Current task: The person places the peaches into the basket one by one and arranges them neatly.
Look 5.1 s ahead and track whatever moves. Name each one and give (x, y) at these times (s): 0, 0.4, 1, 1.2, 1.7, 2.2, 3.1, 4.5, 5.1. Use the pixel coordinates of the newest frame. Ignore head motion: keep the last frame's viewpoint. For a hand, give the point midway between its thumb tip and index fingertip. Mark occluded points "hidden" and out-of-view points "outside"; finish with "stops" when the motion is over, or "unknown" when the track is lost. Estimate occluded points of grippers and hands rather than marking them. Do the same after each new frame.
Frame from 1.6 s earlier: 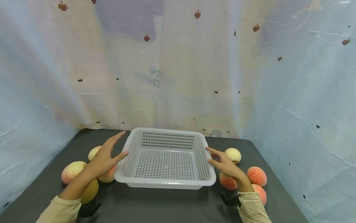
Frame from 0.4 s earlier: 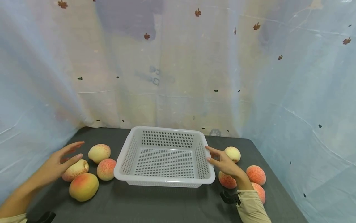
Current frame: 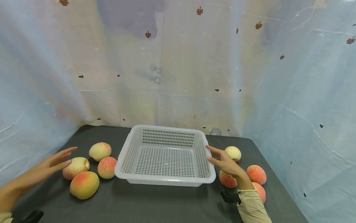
pale yellow and pink peach: (76, 168) (76, 168) (76, 168) (76, 167) (73, 162) (72, 156) (89, 144) (124, 136) (136, 133)
left hand: (71, 153) (70, 161) (73, 163) (72, 162) (68, 158) (66, 152) (83, 140) (121, 134) (134, 131)

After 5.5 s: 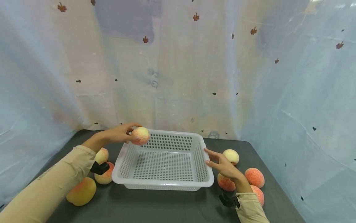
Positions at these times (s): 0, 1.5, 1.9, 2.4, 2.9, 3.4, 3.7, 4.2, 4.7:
pale yellow and pink peach: (140, 136) (145, 149) (146, 152) (148, 153) stops
left hand: (139, 133) (145, 147) (145, 143) (145, 138) (142, 133) (134, 129) (127, 129) (113, 132) (98, 139)

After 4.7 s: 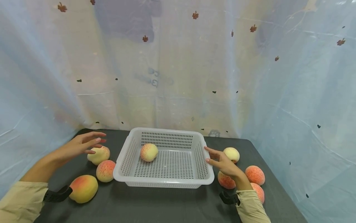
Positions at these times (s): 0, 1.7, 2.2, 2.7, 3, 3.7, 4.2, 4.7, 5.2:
large yellow-orange peach: (83, 189) (83, 189) (82, 187) (81, 184) (80, 183) (87, 167) (97, 158) (107, 154) (120, 149)
left hand: (99, 138) (78, 178) unknown

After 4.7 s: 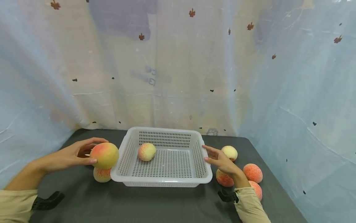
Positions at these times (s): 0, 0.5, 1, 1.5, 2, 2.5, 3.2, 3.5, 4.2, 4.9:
large yellow-orange peach: (104, 155) (117, 150) (129, 152) (136, 156) (140, 159) (141, 164) (138, 167) stops
left hand: (99, 151) (112, 146) (124, 150) (133, 153) (137, 156) (139, 162) (138, 167) (137, 168) (136, 159) (129, 152)

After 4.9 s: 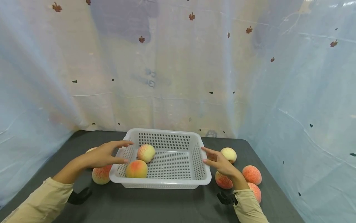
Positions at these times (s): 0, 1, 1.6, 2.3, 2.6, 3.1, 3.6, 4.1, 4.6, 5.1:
red-speckled pale yellow peach: (93, 153) (93, 153) (93, 153) (93, 153) (93, 153) (93, 153) (94, 159) (92, 155) (90, 150) (96, 146)
left hand: (128, 153) (106, 145) (95, 143) (90, 145) (92, 146) (93, 148) (91, 154) (87, 152) (85, 148) (91, 143)

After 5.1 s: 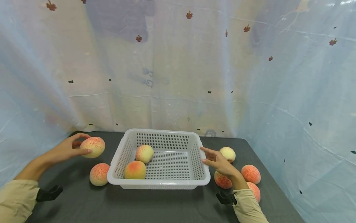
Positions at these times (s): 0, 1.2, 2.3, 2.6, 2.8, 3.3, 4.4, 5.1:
red-speckled pale yellow peach: (93, 147) (114, 141) (146, 140) (153, 138) (158, 138) (163, 148) (160, 151) (160, 151)
left hand: (88, 144) (110, 140) (144, 138) (152, 136) (156, 137) (160, 147) (156, 137) (148, 129)

